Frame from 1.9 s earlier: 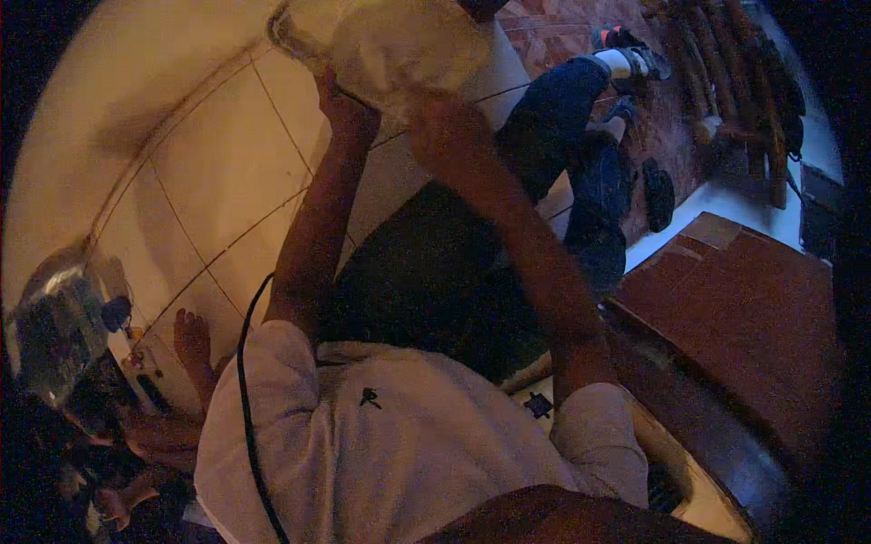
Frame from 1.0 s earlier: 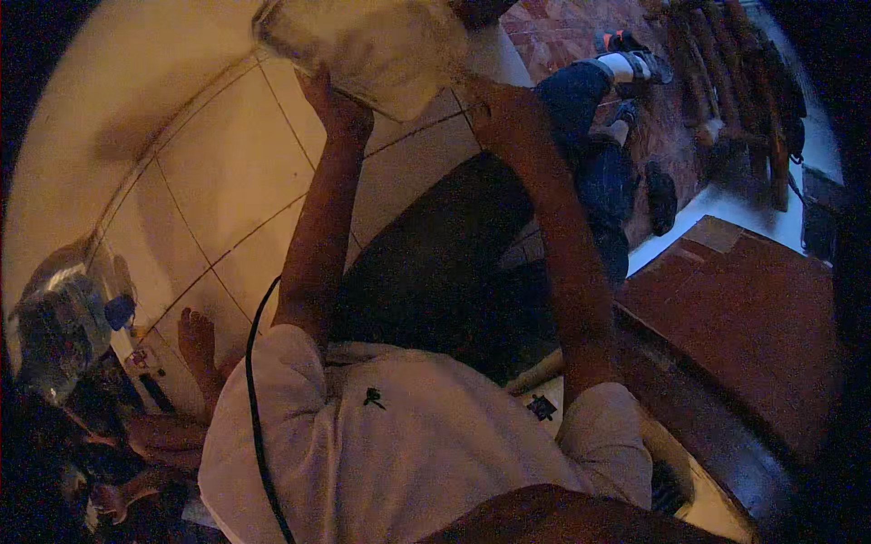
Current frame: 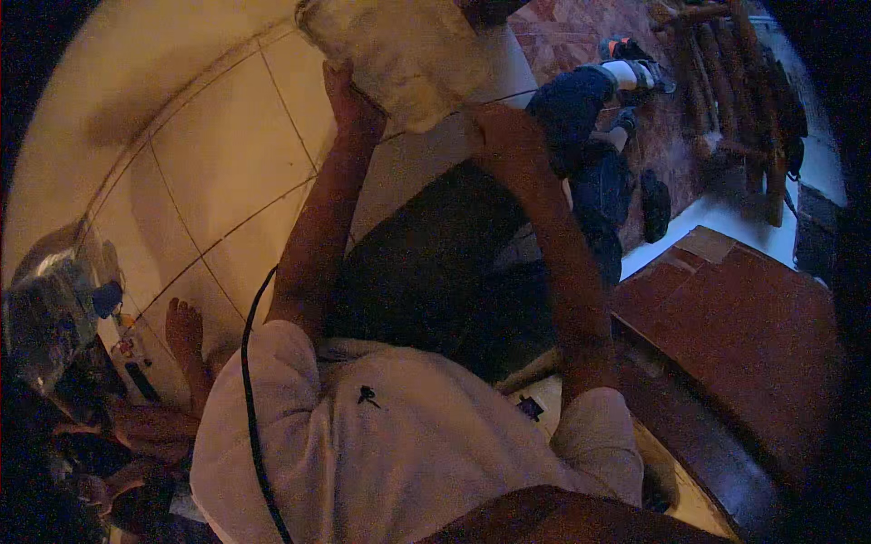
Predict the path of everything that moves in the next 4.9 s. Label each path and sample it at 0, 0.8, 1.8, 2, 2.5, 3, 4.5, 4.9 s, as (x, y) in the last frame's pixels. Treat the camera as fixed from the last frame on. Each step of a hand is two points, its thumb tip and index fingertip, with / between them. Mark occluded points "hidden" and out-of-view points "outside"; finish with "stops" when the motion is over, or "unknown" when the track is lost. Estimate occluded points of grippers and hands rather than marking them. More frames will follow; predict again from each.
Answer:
rectangular plastic plaster tray: (395, 54) (388, 52) (403, 39) (420, 31) stops
putty knife: (446, 98) (425, 105) (470, 53) (476, 39) (490, 1) outside outside outside
left hand: (341, 59)/(353, 42) (370, 48)/(344, 41) (348, 38)/(372, 32) (364, 25)/(383, 26) (374, 21)/(370, 17) (371, 6)/(389, 13) (385, 11)/(402, 17) (380, 10)/(395, 15)
right hand: (477, 121)/(469, 96) (455, 123)/(450, 104) (497, 78)/(481, 66) (496, 71)/(484, 60) (510, 45)/(501, 33) (514, 33)/(516, 18) (488, 13)/outside (478, 9)/outside

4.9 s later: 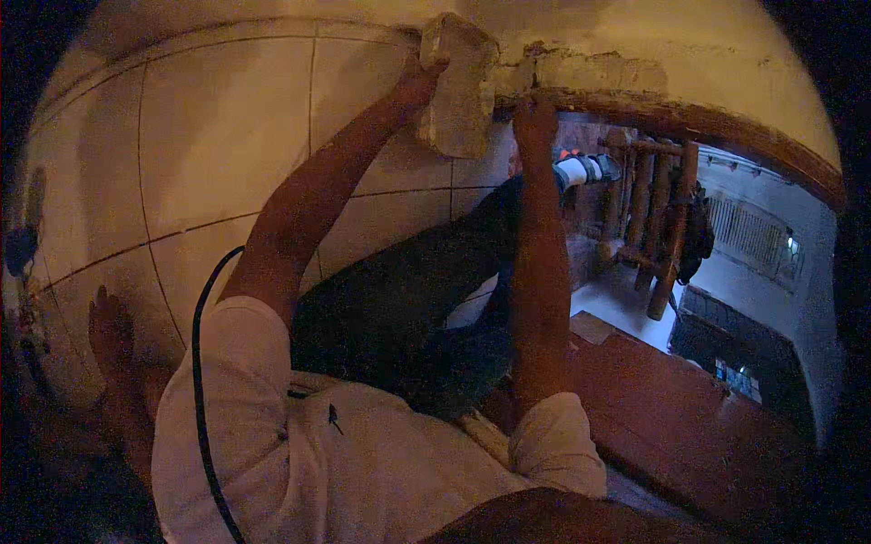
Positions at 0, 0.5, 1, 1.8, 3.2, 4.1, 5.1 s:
rectangular plastic plaster tray: (457, 86) (457, 88) (457, 88) (453, 90) (413, 96) (417, 99) (433, 105)
putty knife: (525, 76) (501, 84) (506, 105) (507, 103) (491, 120) (451, 126) (495, 98)
left hand: (446, 56)/(443, 63) (455, 79)/(447, 69) (444, 64)/(442, 66) (438, 70)/(425, 64) (375, 82)/(358, 71) (382, 101)/(367, 71) (392, 113)/(381, 73)
right hand: (517, 100)/(529, 92) (516, 125)/(516, 109) (523, 152)/(524, 134) (520, 153)/(517, 131) (508, 162)/(507, 147) (477, 173)/(469, 140) (517, 141)/(514, 118)

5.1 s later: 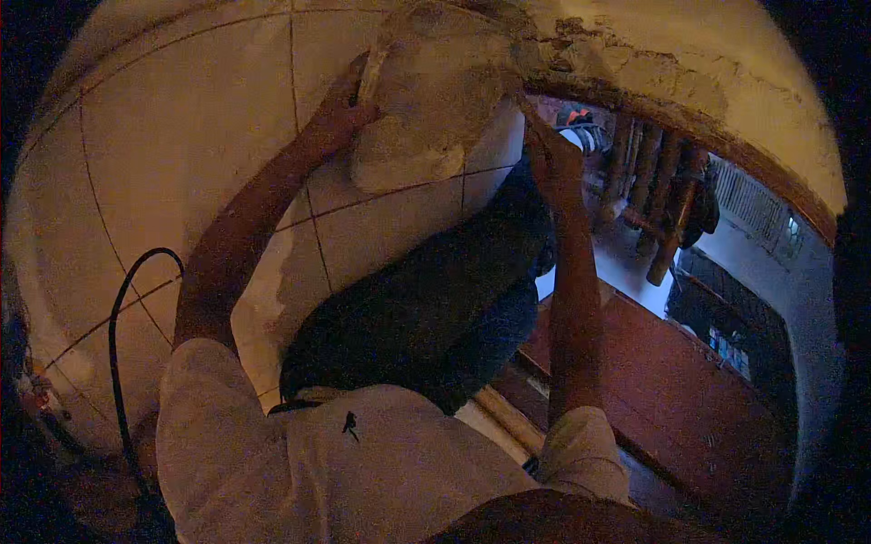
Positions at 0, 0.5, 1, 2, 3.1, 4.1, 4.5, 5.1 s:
rectangular plastic plaster tray: (435, 95) (431, 85) (403, 78) (402, 84) (399, 83) (421, 89) stops
putty knife: (509, 84) (489, 105) (452, 127) (411, 160) (455, 172) (477, 102) (470, 118) (448, 121)
left hand: (387, 110)/(369, 56) (384, 94)/(365, 47) (362, 86)/(346, 40) (350, 81)/(361, 46) (367, 91)/(363, 46) (387, 119)/(394, 86) (397, 100)/(384, 78) (395, 97)/(378, 67)
right hand: (533, 136)/(531, 109) (514, 152)/(511, 128) (473, 183)/(468, 155) (448, 212)/(426, 176) (473, 215)/(478, 195) (491, 116)/(495, 99) (500, 136)/(490, 117) (482, 135)/(465, 129)

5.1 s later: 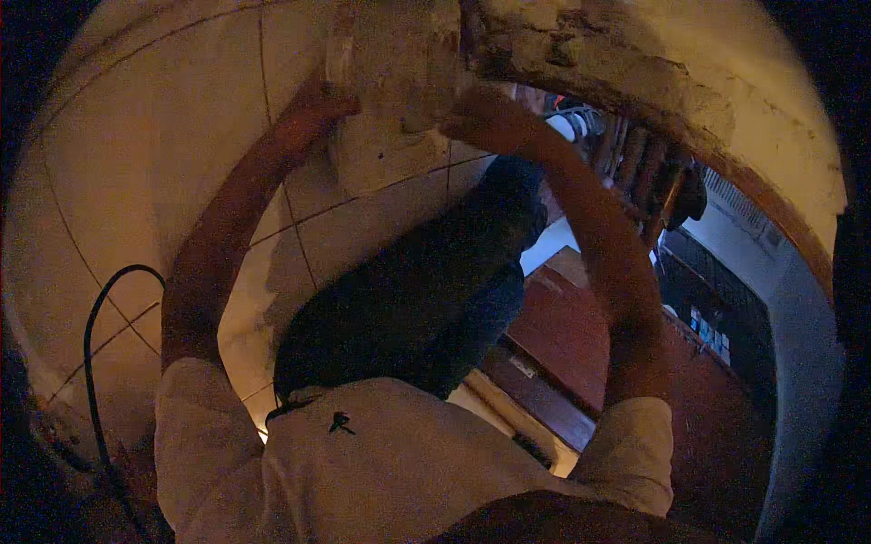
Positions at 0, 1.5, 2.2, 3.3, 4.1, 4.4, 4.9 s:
putty knife: (425, 114) (581, 24) (568, 46) (459, 121) (429, 136) (409, 140) (399, 153)
left hand: (366, 97)/(349, 61) (364, 101)/(353, 67) (361, 102)/(349, 68) (346, 108)/(355, 70) (352, 106)/(353, 65) (355, 98)/(352, 63) (369, 103)/(360, 59)
right hand: (460, 129)/(443, 122) (556, 75)/(563, 59) (560, 88)/(560, 75) (501, 144)/(501, 135) (463, 169)/(458, 150) (446, 178)/(438, 155) (437, 179)/(433, 162)

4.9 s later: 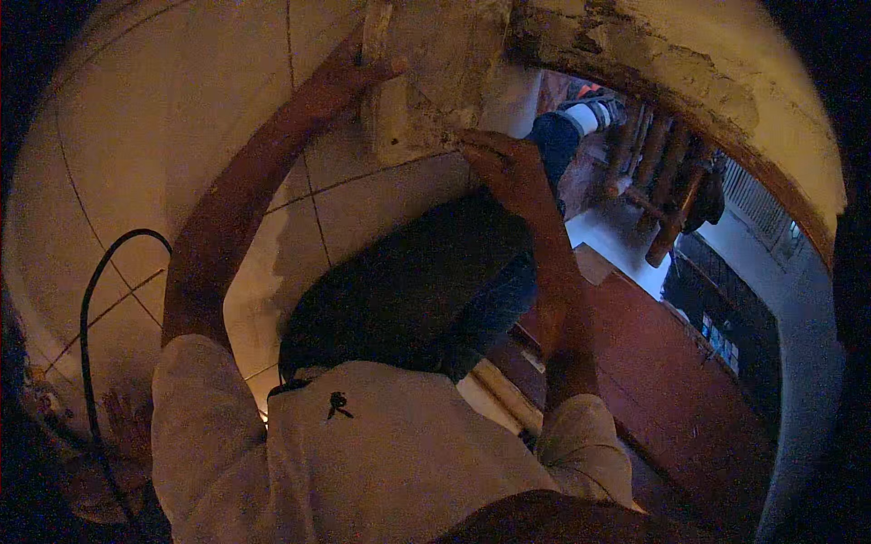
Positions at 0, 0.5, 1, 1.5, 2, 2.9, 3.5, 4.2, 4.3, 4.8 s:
rectangular plastic plaster tray: (433, 71) (430, 74) (426, 63) (413, 92) (481, 91) (471, 52) (465, 68) stops
putty knife: (433, 125) (435, 133) (428, 122) (518, 116) (600, 134) (568, 57) (544, 87) (606, 70) (608, 72) (582, 70)
left hand: (409, 66)/(397, 26) (403, 67)/(383, 26) (398, 70)/(377, 22) (375, 113)/(359, 69) (475, 103)/(461, 54) (457, 47)/(462, 33) (442, 64)/(447, 55) (451, 77)/(456, 72) (447, 69)/(456, 69) (426, 81)/(449, 65)
right hand: (473, 154)/(468, 137) (467, 157)/(464, 141) (460, 154)/(454, 141) (503, 169)/(512, 150) (571, 174)/(576, 156) (582, 117)/(584, 85) (565, 154)/(566, 129) (601, 122)/(606, 103) (609, 124)/(614, 103) (575, 116)/(577, 98)

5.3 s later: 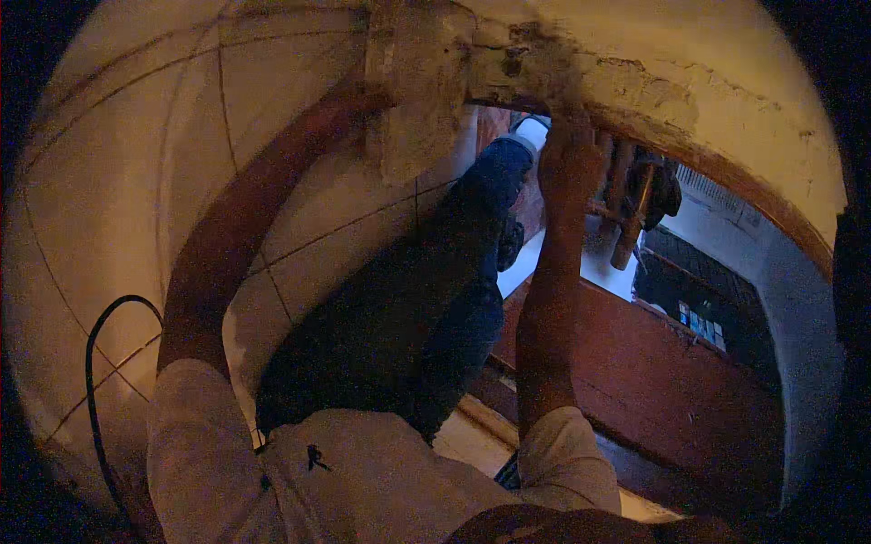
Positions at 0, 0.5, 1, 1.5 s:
putty knife: (555, 75) (526, 59) (540, 55) (539, 59)
right hand: (558, 123)/(567, 102) (515, 97)/(520, 68) (527, 97)/(536, 80) (526, 104)/(533, 87)

